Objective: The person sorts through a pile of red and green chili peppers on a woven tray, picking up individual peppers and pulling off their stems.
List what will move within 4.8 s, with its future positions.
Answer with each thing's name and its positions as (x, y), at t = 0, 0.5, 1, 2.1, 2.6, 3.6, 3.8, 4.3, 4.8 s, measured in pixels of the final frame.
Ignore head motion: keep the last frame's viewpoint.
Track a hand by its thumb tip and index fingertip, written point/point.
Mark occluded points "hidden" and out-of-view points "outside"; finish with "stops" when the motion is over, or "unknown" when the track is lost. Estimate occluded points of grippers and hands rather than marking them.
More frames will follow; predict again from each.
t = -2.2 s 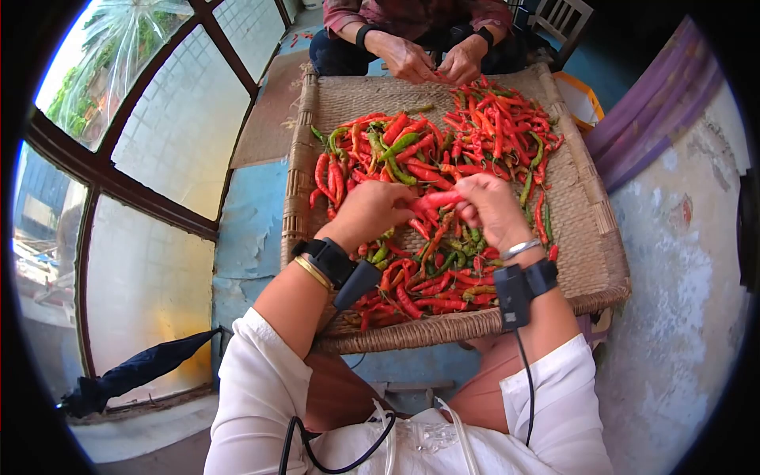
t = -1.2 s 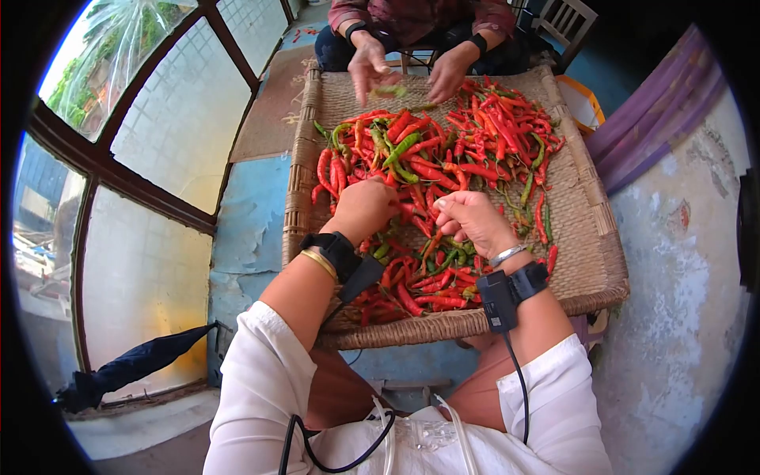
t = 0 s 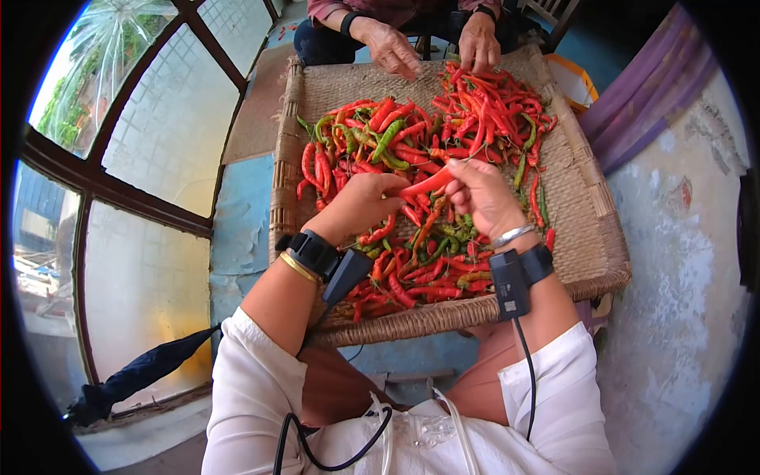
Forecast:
long orange-red chili pepper: hidden hidden hidden (415, 191) (430, 191) (426, 184) (434, 196) hidden hidden
left hand: (402, 203)/(410, 188) (390, 230)/(374, 217) (403, 223)/(402, 212) (411, 201)/(407, 197) (429, 202)/(431, 197) (424, 205)/(416, 199) (417, 223)/(412, 213) (394, 212)/(396, 172) (409, 201)/(399, 195)
right hand: (453, 160)/(452, 172) (462, 153)/(452, 159) (444, 167)/(444, 182) (425, 191)/(421, 175) (429, 181)/(432, 188) (424, 181)/(423, 188) (440, 171)/(442, 187) (481, 144)/(471, 152) (433, 175)/(433, 196)

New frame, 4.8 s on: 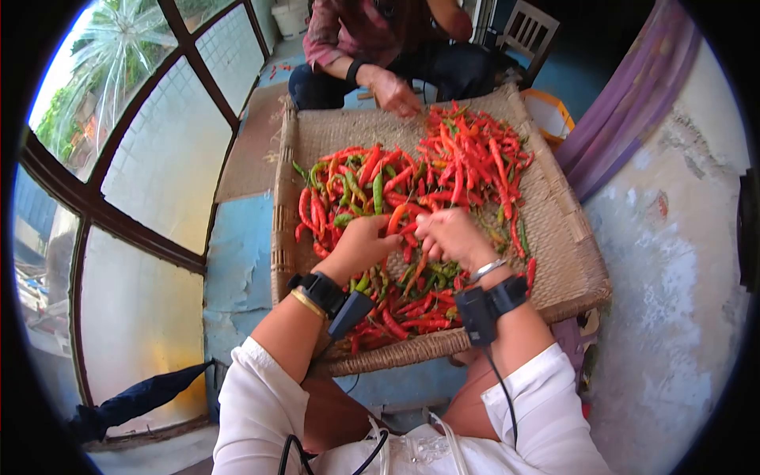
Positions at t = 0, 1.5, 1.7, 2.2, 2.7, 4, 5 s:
left hand: (399, 242)/(390, 236) (372, 239)/(371, 224) (382, 248)/(379, 240) (404, 245)/(403, 241) (399, 241)/(386, 247) (378, 245)/(382, 237) (383, 239)/(370, 237)
right hand: (420, 218)/(420, 237) (442, 190)/(432, 191) (430, 206)/(421, 207) (422, 221)/(418, 226) (423, 212)/(424, 206) (579, 473)/outside (534, 451)/(524, 467)

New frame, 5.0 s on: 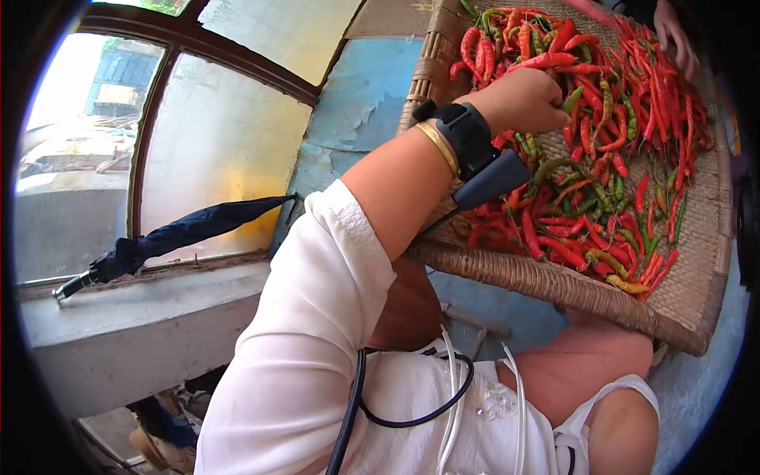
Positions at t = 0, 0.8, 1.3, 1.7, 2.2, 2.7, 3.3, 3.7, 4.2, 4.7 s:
left hand: (565, 124)/(546, 113) (558, 162)/(552, 147) (553, 160)/(543, 150) (581, 145)/(571, 142) (583, 116)/(568, 116) (598, 99)/(596, 100) (538, 64)/(528, 25) (546, 100)/(548, 32) (542, 134)/(562, 102) (561, 151)/(577, 133)

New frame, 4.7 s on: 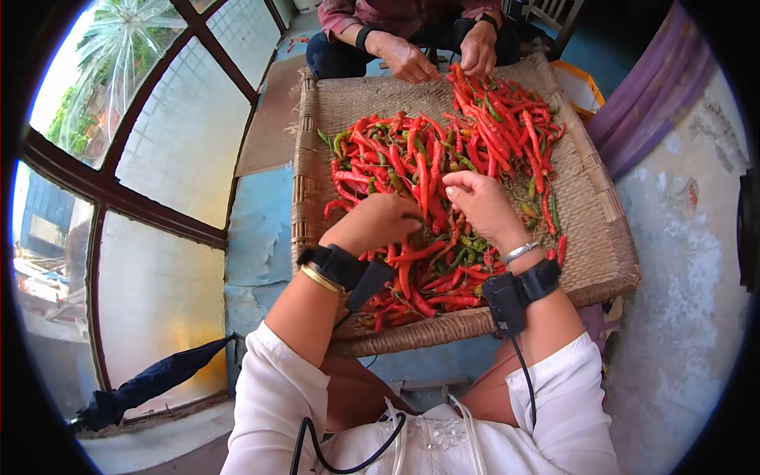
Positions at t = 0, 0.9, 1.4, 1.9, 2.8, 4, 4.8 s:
long red chili pepper: (423, 184) (432, 173) (454, 200) hidden hidden hidden hidden
left hand: (412, 234)/(421, 212) (430, 198)/(432, 195) (429, 200)/(425, 213) (422, 181)/(429, 195) (417, 209)/(414, 209) (423, 236)/(419, 234) (425, 202)/(425, 198)
right hand: (448, 189)/(446, 180) (427, 217)/(425, 224) (461, 172)/(462, 185) (419, 210)/(418, 206) (425, 212)/(418, 199) (427, 218)/(426, 212) (433, 205)/(431, 207)

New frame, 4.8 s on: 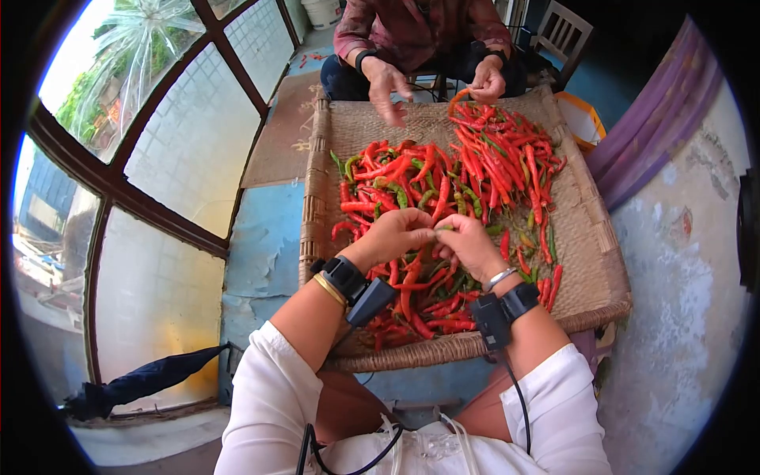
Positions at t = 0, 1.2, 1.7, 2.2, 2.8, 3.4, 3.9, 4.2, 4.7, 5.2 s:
bright red chili pepper: hidden (435, 211) (450, 212) hidden hidden hidden hidden hidden hidden hidden
thick red chili pepper: hidden hidden hidden hidden (422, 189) (481, 164) hidden hidden hidden hidden
wrinkled red chili pepper: hidden hidden hidden hidden hidden (427, 225) (411, 205) (446, 219) hidden hidden
left hand: (430, 229)/(430, 225) (443, 251)/(440, 248) (438, 244)/(434, 244) (416, 235)/(427, 218) (425, 212)/(424, 206) (420, 208)/(420, 222) (423, 211)/(425, 222) (410, 199)/(410, 213) (428, 251)/(428, 237) (440, 249)/(439, 240)
right hand: (438, 233)/(435, 234) (441, 217)/(435, 218) (441, 215)/(437, 224) (501, 184)/(492, 187) (473, 192)/(465, 192) (501, 173)/(488, 164) (431, 231)/(429, 233) (466, 235)/(471, 244) (498, 179)/(490, 174) (443, 219)/(441, 227)

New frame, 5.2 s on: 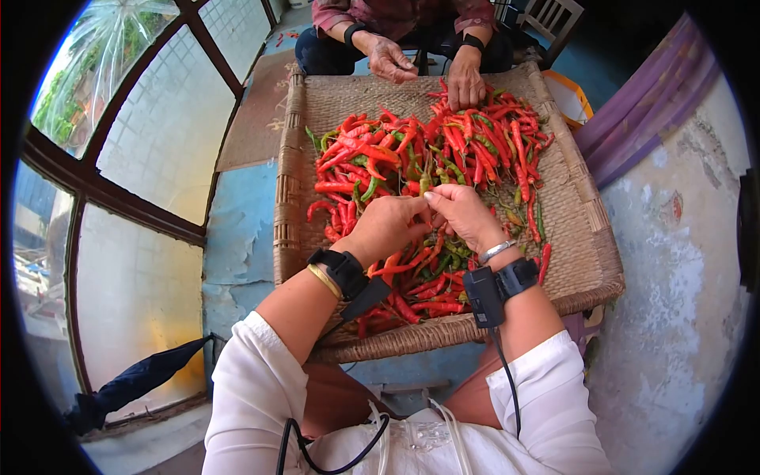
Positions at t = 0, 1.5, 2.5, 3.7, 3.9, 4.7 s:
slender orange-red chili pepper: hidden hidden (425, 187) (472, 137) hidden hidden
yellow-green chili pepper: hidden hidden hidden (388, 175) (392, 177) (431, 201)
left hand: (424, 228)/(423, 219) (392, 203)/(387, 190) (414, 225)/(407, 224) (377, 182)/(376, 164) (381, 192)/(379, 172) (374, 194)/(389, 175)
right hand: (427, 196)/(425, 204) (431, 215)/(433, 202) (431, 187)/(428, 201) (502, 138)/(487, 144) (454, 167)/(445, 174) (455, 168)/(452, 182)

